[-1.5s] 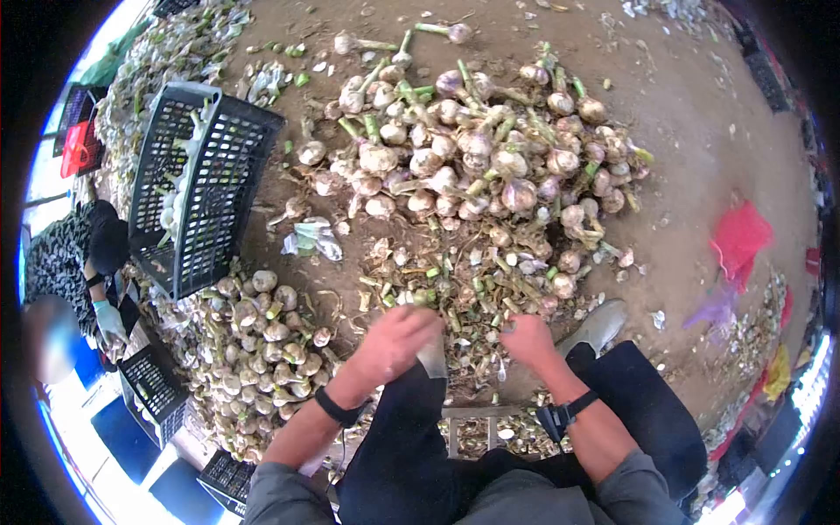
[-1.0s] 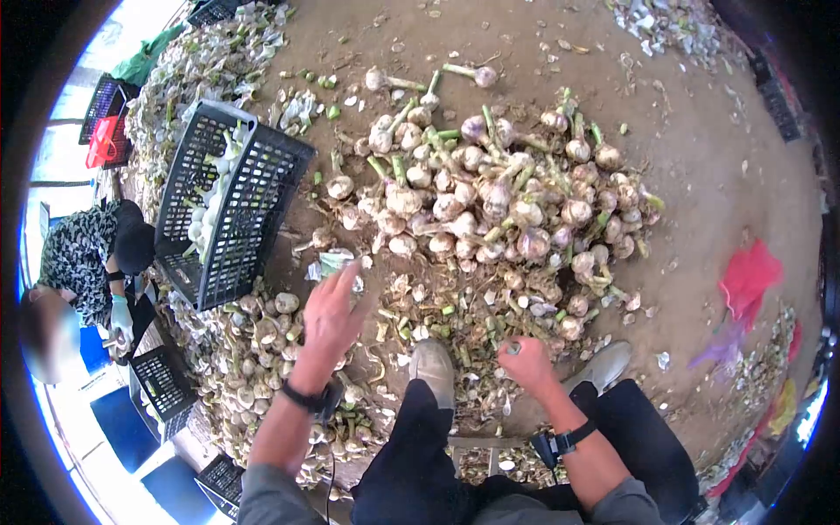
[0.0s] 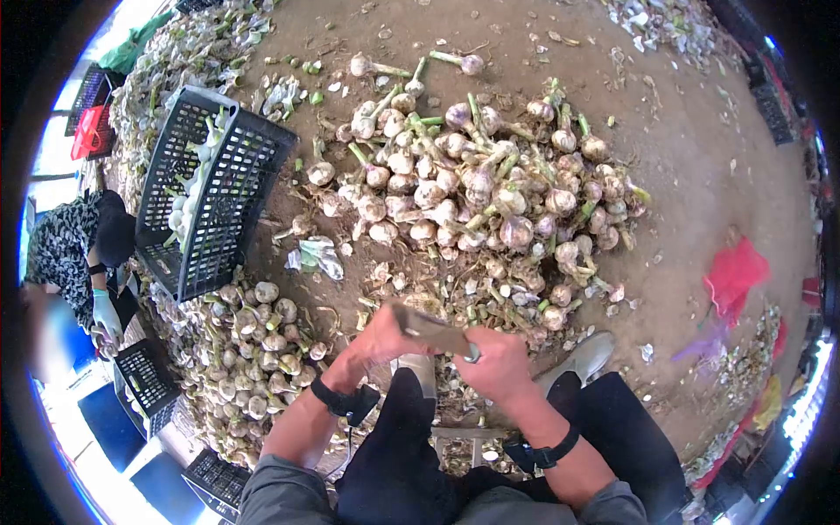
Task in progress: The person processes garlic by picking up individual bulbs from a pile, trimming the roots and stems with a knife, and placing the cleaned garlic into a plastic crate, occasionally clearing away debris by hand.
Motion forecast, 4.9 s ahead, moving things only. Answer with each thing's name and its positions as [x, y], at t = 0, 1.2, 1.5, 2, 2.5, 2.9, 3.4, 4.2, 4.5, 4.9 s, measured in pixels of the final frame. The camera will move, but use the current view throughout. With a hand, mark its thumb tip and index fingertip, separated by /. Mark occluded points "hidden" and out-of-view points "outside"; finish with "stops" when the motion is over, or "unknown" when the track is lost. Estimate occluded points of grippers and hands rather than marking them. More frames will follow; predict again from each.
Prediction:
broad steel knife: [433, 332] [465, 298] [423, 329] [483, 321] [503, 313] [481, 287] [463, 305] [418, 372] [422, 374] [489, 311]
pale garlic bulb: [383, 232] [383, 232] [383, 232] [383, 232] [396, 276] [408, 316] [425, 346] [416, 355] stops
left hand: [438, 364]/[434, 308] [430, 356]/[418, 302] [422, 337]/[424, 326] [301, 400]/[288, 391] [398, 253]/[394, 234] [423, 304]/[419, 329] [436, 362]/[433, 333] [426, 391]/[425, 366] [427, 394]/[427, 369] [433, 378]/[426, 344]
right hand: [462, 348]/[471, 348] [437, 337]/[433, 337] [431, 352]/[441, 339] [480, 346]/[486, 347] [496, 334]/[502, 337] [471, 329]/[473, 337] [448, 335]/[450, 343] [449, 381]/[457, 374] [455, 381]/[460, 371] [468, 349]/[466, 354]

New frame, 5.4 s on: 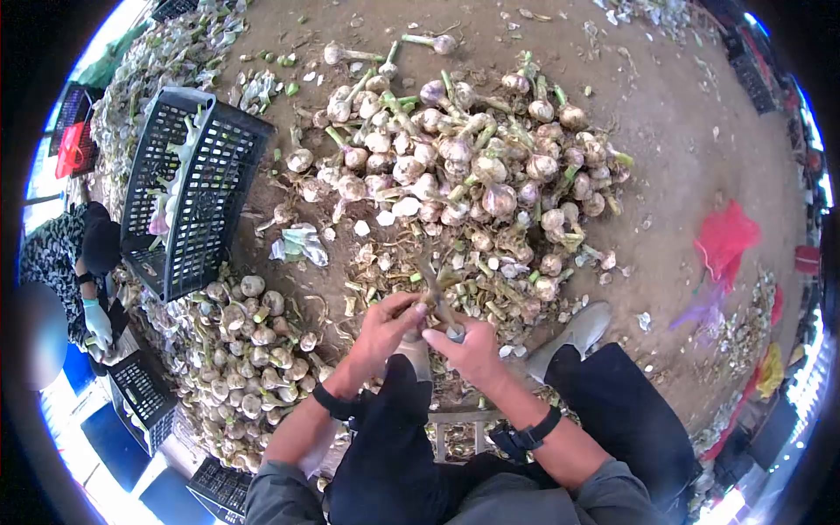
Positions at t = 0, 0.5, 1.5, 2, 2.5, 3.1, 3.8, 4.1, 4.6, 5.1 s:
broad steel knife: [440, 299] [472, 307] [483, 308] [481, 316] [505, 289] [462, 276] [393, 322] [484, 279] [411, 308] [503, 286]
pale garlic bulb: [412, 316] [374, 329] hidden hidden hidden hidden hidden hidden hidden hidden
pale garlic bulb: [350, 188] [350, 188] [350, 188] [350, 188] [333, 205] [394, 265] [402, 304] [414, 334] [410, 326] hidden
left hand: [423, 309]/[429, 300] [384, 314]/[389, 311] [366, 411]/[358, 398] [188, 442]/[172, 440] [355, 208]/[318, 195] [415, 270]/[395, 253] [409, 332]/[402, 324] [421, 361]/[416, 326] [407, 343]/[425, 329] [283, 377]/[273, 361]
right hand: [430, 335]/[435, 325] [468, 331]/[472, 330] [482, 352]/[485, 351] [473, 344]/[478, 342] [495, 322]/[497, 322] [461, 291]/[469, 284] [433, 330]/[439, 320] [486, 305]/[490, 296] [446, 328]/[448, 320] [502, 314]/[506, 310]

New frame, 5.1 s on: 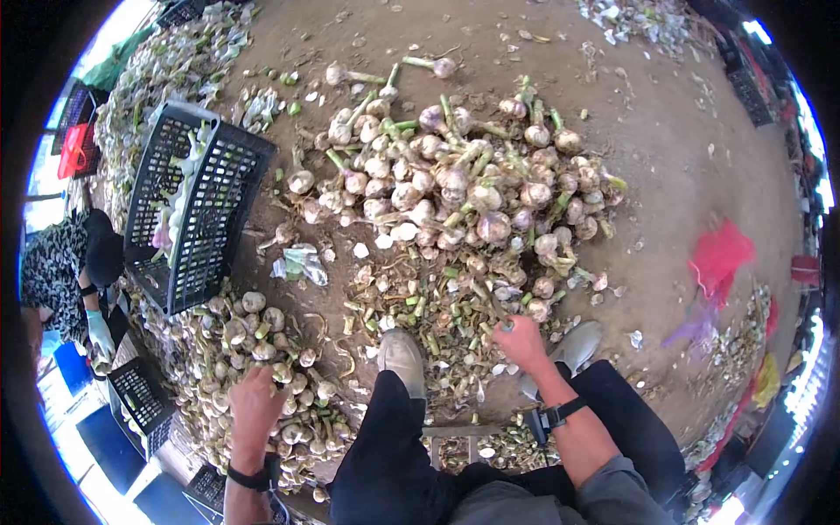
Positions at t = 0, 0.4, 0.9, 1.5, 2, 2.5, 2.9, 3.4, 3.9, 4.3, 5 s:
broad steel knife: [496, 310] [543, 279] [538, 317] outside [491, 494] [513, 487] [487, 476] [601, 389] [646, 373] [596, 385] [510, 464]
garlic bulb: hidden hidden [508, 292] outside outside [483, 498] [484, 491] hidden hidden hidden hidden
garlic bulb: hidden hidden hidden hidden hidden hidden [526, 329] [526, 329] [526, 329] [533, 365] [518, 442]
left hand: [284, 393]/[276, 377] [493, 246]/[516, 218] [531, 328]/[506, 282] outside outside [474, 511]/[501, 504] [485, 503]/[503, 495] [251, 451]/[242, 442] [530, 361]/[535, 326] [536, 384]/[532, 353] [527, 467]/[525, 455]
right hand: [494, 336]/[498, 332] [525, 323]/[527, 325] [532, 335]/[530, 331] outside [517, 497]/[528, 493] [534, 501]/[538, 490] [518, 490]/[519, 475] [584, 416]/[586, 409] [612, 406]/[614, 405] [584, 401]/[585, 394] [535, 473]/[543, 465]

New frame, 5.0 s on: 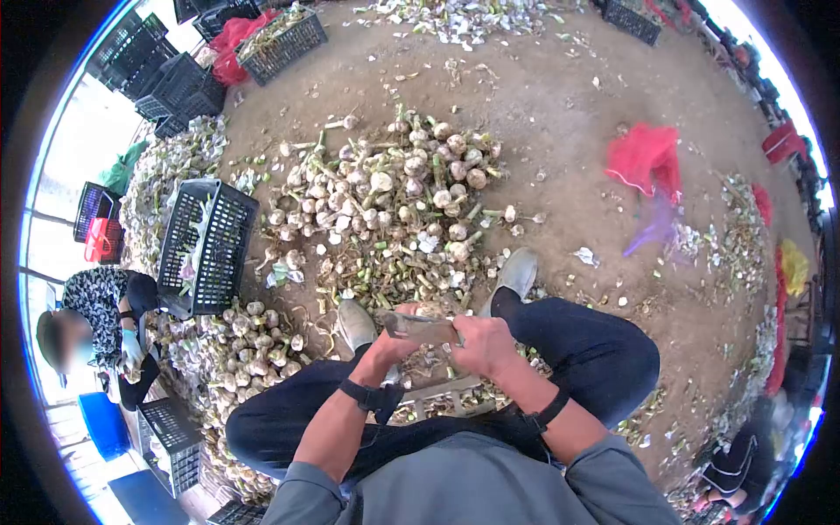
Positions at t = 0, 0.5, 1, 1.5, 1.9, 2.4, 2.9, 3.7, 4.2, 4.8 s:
broad steel knife: [420, 328] [485, 290] [441, 304] [504, 238] [535, 239] [513, 245] [421, 322] [495, 289] [408, 339] [461, 281]
garlic bulb: [428, 314] [428, 333] [413, 326] hidden hidden hidden hidden hidden hidden hidden
pale garlic bulb: [457, 249] [457, 249] [457, 249] [457, 249] [461, 249] [449, 281] [427, 301] [404, 328] [414, 321] [429, 333]
left hand: [441, 333]/[438, 324] [439, 358]/[431, 330] [411, 344]/[422, 334] [288, 341]/[281, 336] [458, 261]/[467, 248] [460, 273]/[451, 281] [441, 328]/[440, 307] [426, 361]/[417, 330] [430, 361]/[427, 328] [447, 362]/[426, 294]
right hand: [455, 341]/[460, 331] [482, 306]/[489, 299] [468, 327]/[468, 321] [491, 273]/[492, 277] [509, 272]/[512, 272] [496, 277]/[496, 282] [455, 344]/[463, 331] [493, 308]/[499, 303] [444, 354]/[452, 343] [445, 320]/[443, 327]

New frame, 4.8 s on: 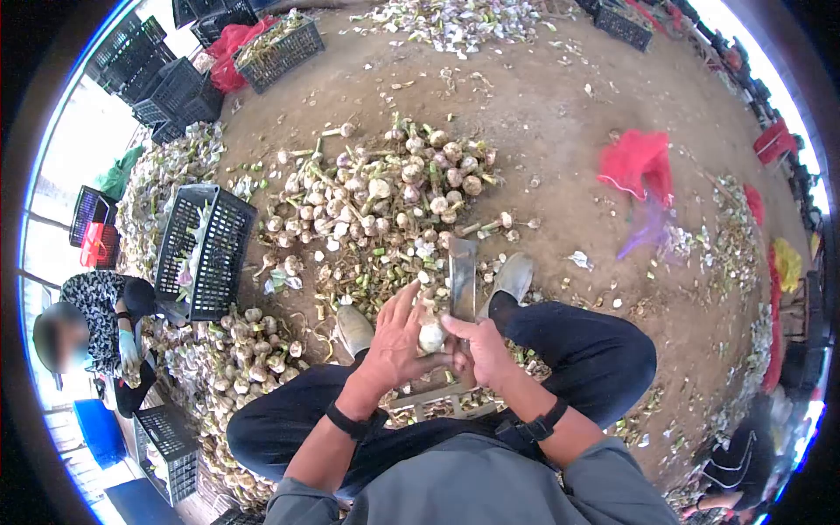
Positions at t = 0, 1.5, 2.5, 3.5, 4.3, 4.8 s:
broad steel knife: [462, 282] [460, 294] [502, 262] [407, 327] [460, 299] [419, 285]
garlic bulb: [446, 239] [446, 239] [453, 279] [408, 317] [389, 314] [376, 304]
left hand: [449, 363]/[428, 296] [285, 335]/[272, 336] [461, 287]/[448, 278] [430, 338]/[427, 330] [402, 324]/[403, 303] [366, 290]/[369, 288]
right hand: [447, 320]/[445, 328] [455, 314]/[468, 315] [506, 272]/[487, 292] [423, 348]/[450, 346] [468, 295]/[457, 329] [436, 313]/[425, 336]

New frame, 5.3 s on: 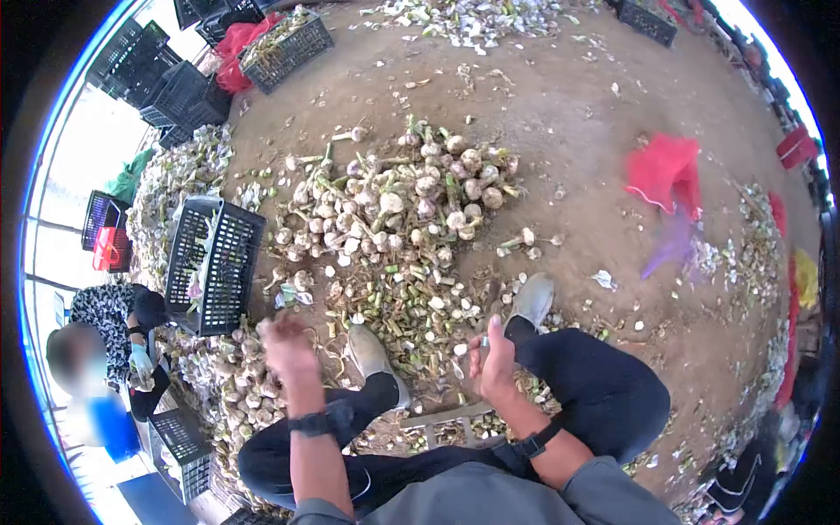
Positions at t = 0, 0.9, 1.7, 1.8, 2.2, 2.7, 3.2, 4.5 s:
broad steel knife: [490, 304] [499, 297] [429, 328] [447, 328] [423, 368] [401, 390] [447, 358] [474, 328]
large white garlic bulb: [391, 202] [406, 214] [414, 333] [415, 339] [402, 344] [407, 364] [401, 372] [424, 381]
left hand: [265, 321]/[280, 316] [421, 223]/[395, 206] [442, 361]/[416, 320] [439, 366]/[409, 327] [421, 379]/[400, 333] [428, 407]/[418, 358] [430, 405]/[412, 358] [433, 421]/[420, 345]
right hand: [498, 315]/[476, 342] [487, 312]/[485, 328] [436, 361]/[448, 347] [452, 353]/[463, 341] [454, 391]/[468, 375] [447, 406]/[457, 396] [470, 382]/[473, 366] [455, 368]/[451, 374]

